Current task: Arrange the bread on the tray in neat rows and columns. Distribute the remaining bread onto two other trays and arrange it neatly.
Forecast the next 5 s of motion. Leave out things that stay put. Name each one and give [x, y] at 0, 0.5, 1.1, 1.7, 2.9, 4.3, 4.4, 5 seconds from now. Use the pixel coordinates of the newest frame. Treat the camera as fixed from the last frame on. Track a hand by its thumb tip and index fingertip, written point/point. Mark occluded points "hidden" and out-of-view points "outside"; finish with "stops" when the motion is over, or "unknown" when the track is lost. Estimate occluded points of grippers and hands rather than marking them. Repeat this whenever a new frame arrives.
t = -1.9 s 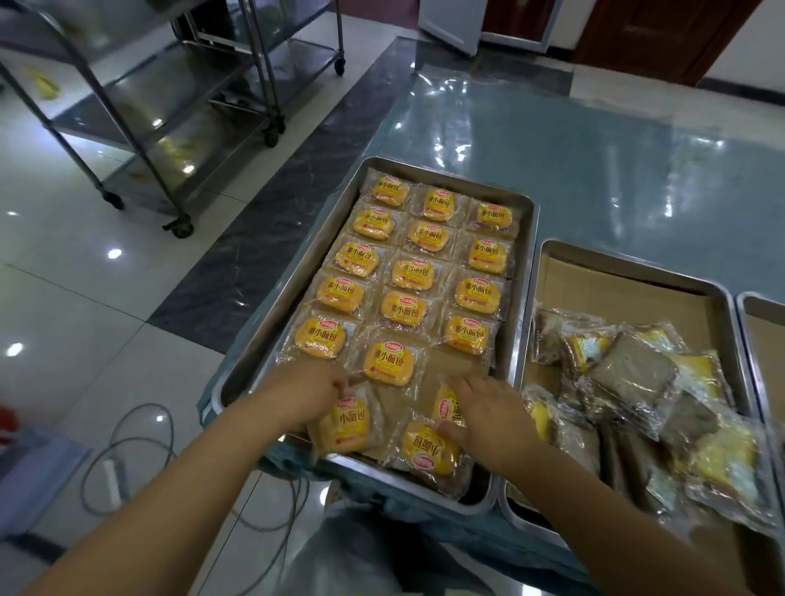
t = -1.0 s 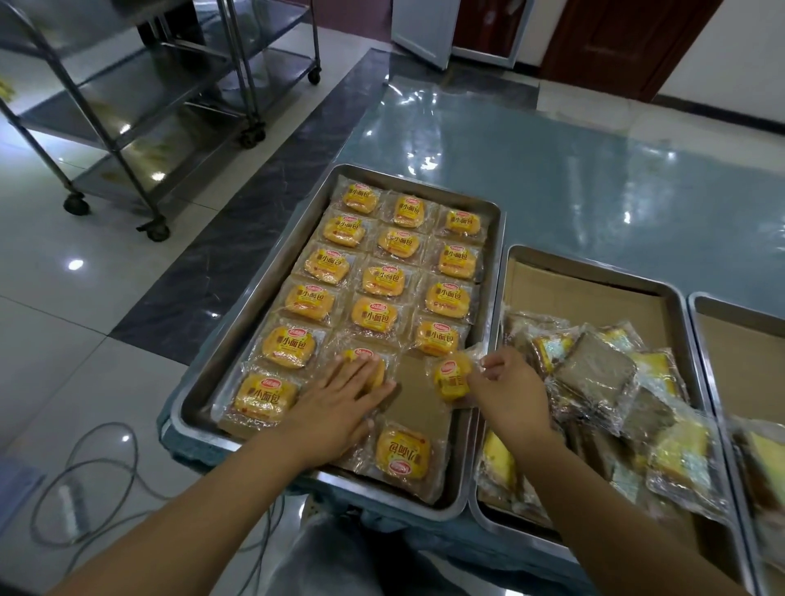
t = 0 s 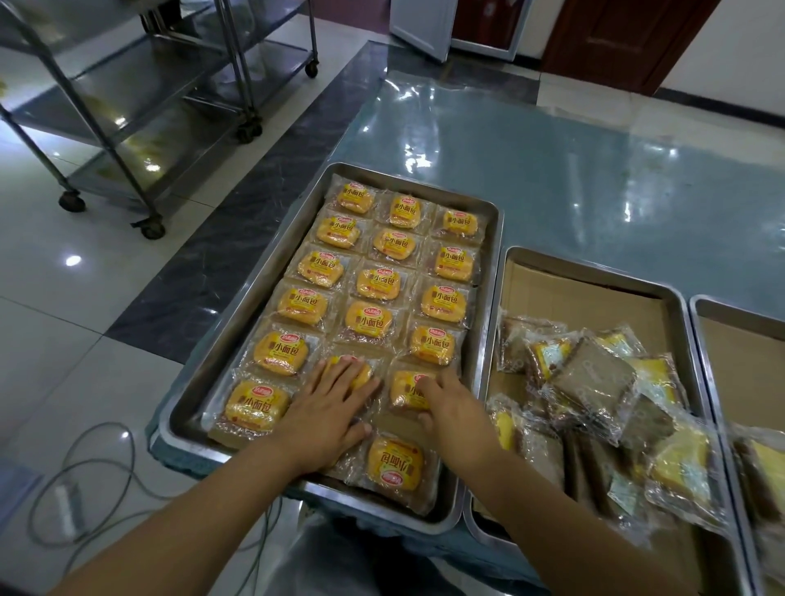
small bun in yellow printed wrapper: [394, 463] [394, 467] [419, 401] [403, 464] [408, 469] hidden hidden hidden
brown bread slice in clear wrapper: [592, 379] [592, 379] [592, 379] [592, 379] [592, 379] [764, 352] [770, 360] [724, 348]
left hand: [373, 420]/[378, 369] [381, 447]/[387, 376] [399, 423]/[368, 359] [377, 425]/[390, 401] [466, 433]/[491, 378] [771, 352]/[746, 319] [768, 365]/[746, 325] [759, 402]/[749, 367]
right hand: [423, 411]/[417, 385] [389, 479]/[397, 423] [434, 408]/[442, 411] [438, 436]/[435, 421] [532, 448]/[523, 453] outside outside [757, 374]/[752, 356]

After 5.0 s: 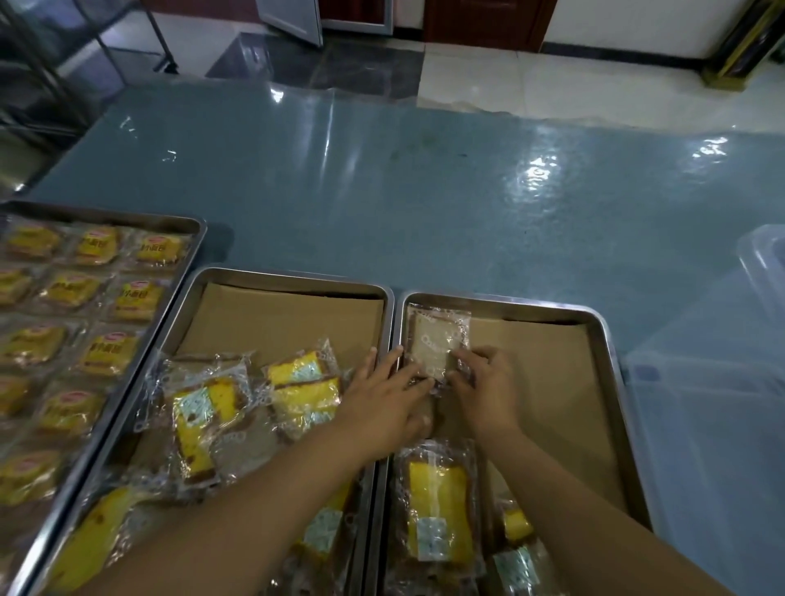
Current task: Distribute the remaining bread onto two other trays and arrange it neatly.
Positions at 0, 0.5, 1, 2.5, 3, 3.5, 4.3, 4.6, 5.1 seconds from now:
brown bread slice in clear wrapper: [245, 445] [245, 445] [252, 463] [501, 353] stops
brown bread slice in clear wrapper: [525, 571] [525, 571] [525, 571] [525, 571] [525, 571] [527, 595] [554, 507] [536, 450] [576, 402]
left hand: [429, 411]/[434, 367] [259, 394]/[268, 366] [241, 424]/[250, 403] [443, 377]/[453, 336] [380, 365]/[386, 319] [351, 446]/[368, 399] [534, 481]/[526, 516] [515, 470]/[516, 439] [511, 394]/[513, 352]
right hand: [453, 370]/[454, 350] [382, 417]/[373, 397] [289, 476]/[302, 436] [516, 377]/[525, 355] [501, 397]/[513, 366] [530, 506]/[523, 480] [561, 541]/[583, 554] [509, 538]/[539, 485] [603, 416]/[625, 392]

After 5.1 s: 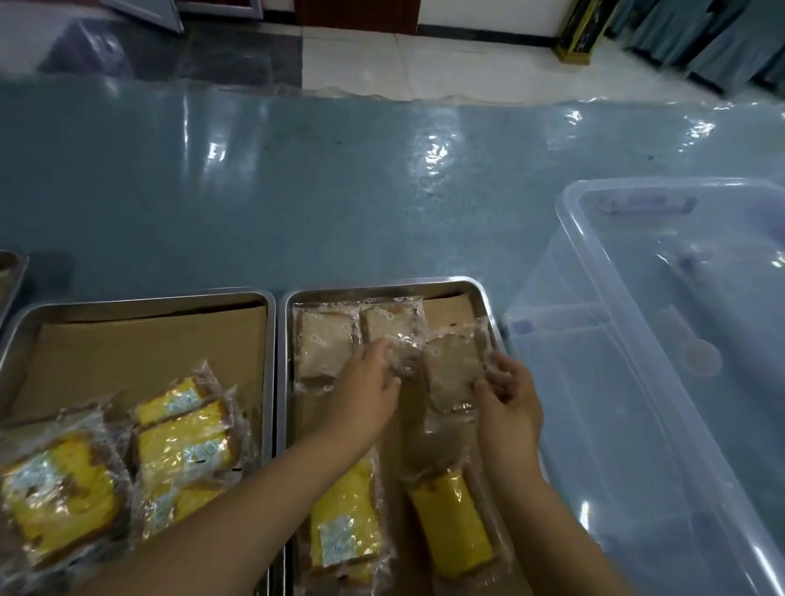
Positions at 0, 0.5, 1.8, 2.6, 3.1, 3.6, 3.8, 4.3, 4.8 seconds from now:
brown bread slice in clear wrapper: [453, 371] [453, 326] [447, 321] [448, 332] stops
yellow cake slice in clear wrapper: [171, 402] [171, 402] [171, 402] [171, 402] [171, 402] [184, 426] [166, 371] [206, 358] [163, 340]
yellow cake slice in clear wrapper: [185, 446] [185, 446] [185, 446] [185, 446] [185, 446] [202, 485] [233, 430] [284, 401] [215, 379]
yellow cake slice in clear wrapper: [59, 494] [59, 494] [59, 494] [77, 508] [56, 573] [53, 561] stops
left hand: [398, 376]/[394, 335] [434, 360]/[423, 306] [392, 357]/[391, 308] [110, 435]/[103, 381] [96, 502]/[106, 437] [152, 435]/[158, 422] [141, 350]/[131, 350] [195, 400]/[216, 374] [166, 386]/[171, 359]
right hand: [478, 378]/[488, 353] [478, 346]/[478, 315] [429, 325]/[444, 298] [185, 448]/[189, 394] [155, 516]/[187, 438] [213, 480]/[216, 445] [238, 441]/[248, 422] [287, 405]/[302, 397] [215, 390]/[221, 381]

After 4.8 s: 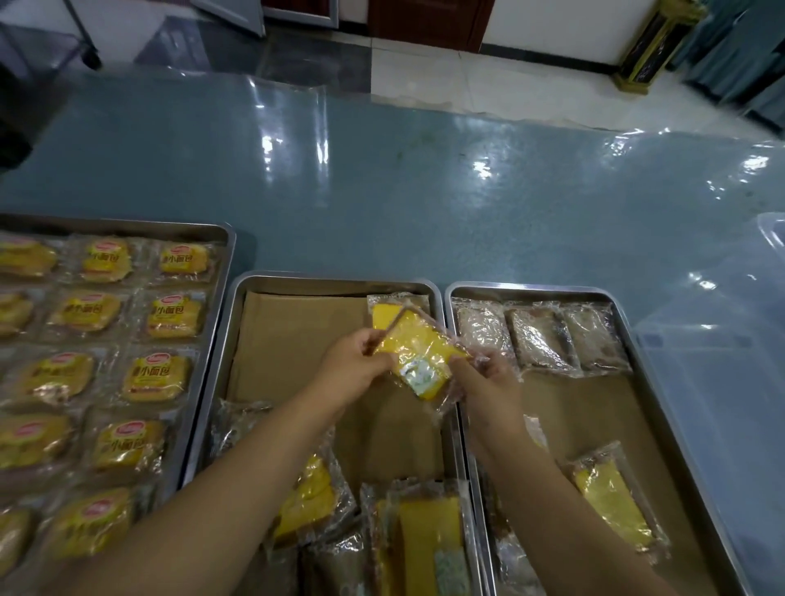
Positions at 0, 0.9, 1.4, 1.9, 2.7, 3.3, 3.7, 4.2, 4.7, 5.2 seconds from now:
yellow cake slice in clear wrapper: [390, 316] [337, 328] stops
yellow cake slice in clear wrapper: [421, 354] [395, 331] stops
yellow cake slice in clear wrapper: [303, 494] [303, 494] [296, 479] [280, 425] [269, 323] [269, 312] [261, 319] [268, 326] stops
brown bread slice in clear wrapper: hidden hidden hidden [302, 478] [302, 478] [302, 478] [302, 478] [302, 478] [298, 476] [425, 381]
left hand: [397, 354]/[389, 332] [318, 367]/[339, 338] [291, 403]/[286, 391] [263, 392]/[268, 379] [285, 361]/[293, 321] [299, 338]/[291, 293] [323, 342]/[320, 296] [313, 366]/[325, 322] [309, 437]/[300, 426] [445, 364]/[436, 360]
right hand: [450, 361]/[461, 353] [394, 394]/[387, 352] [350, 430]/[340, 420] [318, 415]/[316, 413] [329, 393]/[316, 347] [345, 390]/[320, 346] [360, 379]/[338, 339] [382, 390]/[371, 352] [318, 453]/[321, 436] [500, 422]/[490, 417]

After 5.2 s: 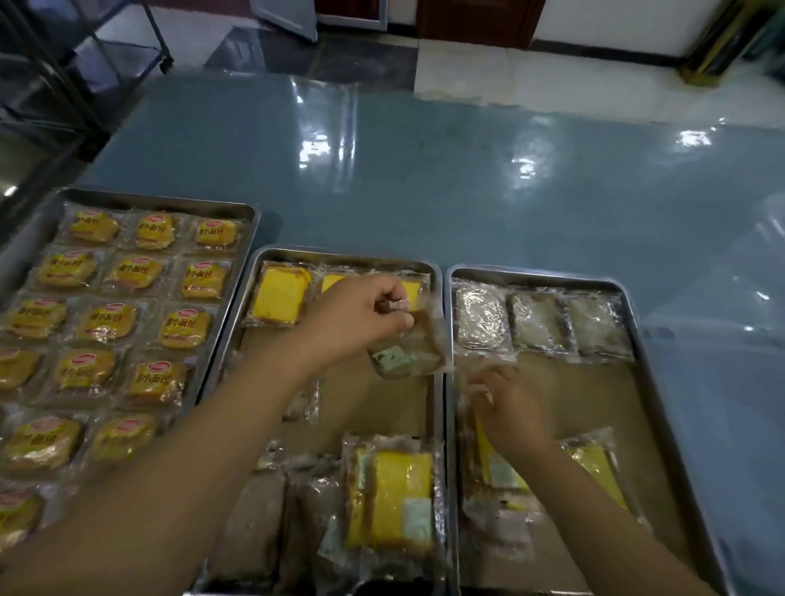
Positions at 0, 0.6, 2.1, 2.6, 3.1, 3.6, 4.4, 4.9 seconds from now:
brown bread slice in clear wrapper: [407, 345] [594, 374] [609, 400] [614, 406] stops
yellow cake slice in clear wrapper: [596, 473] [596, 473] [606, 512] [489, 389] [381, 385] [390, 384] stops
brown bread slice in clear wrapper: [298, 401] [298, 401] [298, 401] [298, 401] [298, 401] [298, 401] [275, 395] [419, 366]
left hand: [412, 320]/[403, 316] [616, 381]/[615, 383] [600, 474]/[589, 462] [478, 354]/[458, 344] [362, 384]/[371, 350] [383, 405]/[378, 355] [270, 384]/[283, 357] [411, 370]/[404, 351]
right hand: [477, 390]/[469, 385] [632, 428]/[615, 411] [641, 452]/[624, 425] [516, 409]/[525, 370] [428, 420]/[407, 423] [408, 426]/[392, 410] [342, 405]/[332, 386] [427, 384]/[430, 380]

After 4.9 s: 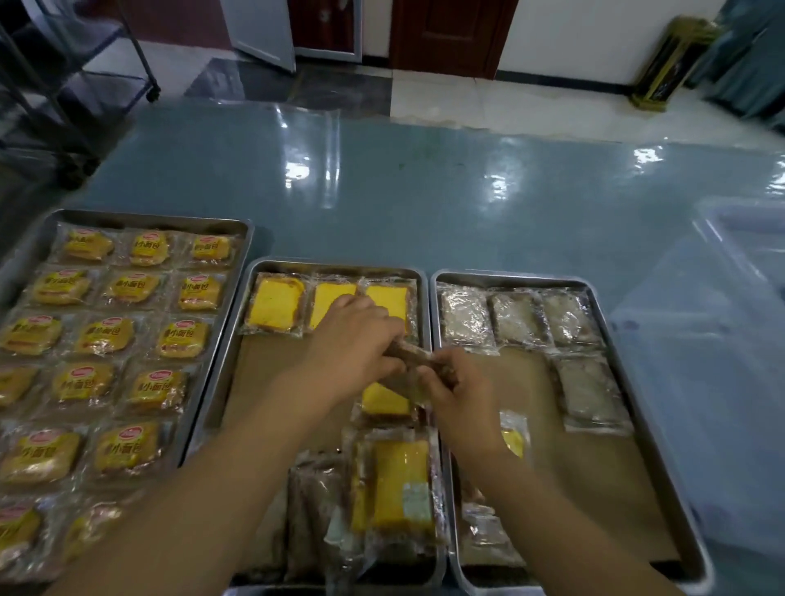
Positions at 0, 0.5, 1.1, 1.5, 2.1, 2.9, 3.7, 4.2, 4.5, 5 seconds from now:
brown bread slice in clear wrapper: [411, 355] [591, 452] [619, 498] [619, 483] [624, 499] stops
yellow cake slice in clear wrapper: [509, 444] [509, 444] [509, 444] [508, 475] [503, 466] [313, 371] [308, 381] stops
yellow cake slice in clear wrapper: [401, 484] [401, 484] [401, 484] [401, 484] [401, 484] [401, 484] [401, 484] [401, 485] [397, 478] [285, 346]
left hand: [404, 357]/[397, 341] [573, 441]/[579, 375] [591, 512]/[623, 473] [545, 437]/[565, 408] [484, 422]/[486, 407] [297, 367]/[298, 357] [312, 408]/[321, 376] [320, 410]/[335, 379] [373, 433]/[379, 411] [232, 346]/[239, 341]
right hand: [420, 370]/[423, 364] [631, 472]/[628, 473] [654, 544]/[669, 528] [616, 490]/[606, 474] [522, 451]/[533, 464] [393, 408]/[387, 407] [369, 417]/[368, 402] [406, 432]/[407, 430] [403, 427]/[402, 426] [343, 352]/[338, 350]

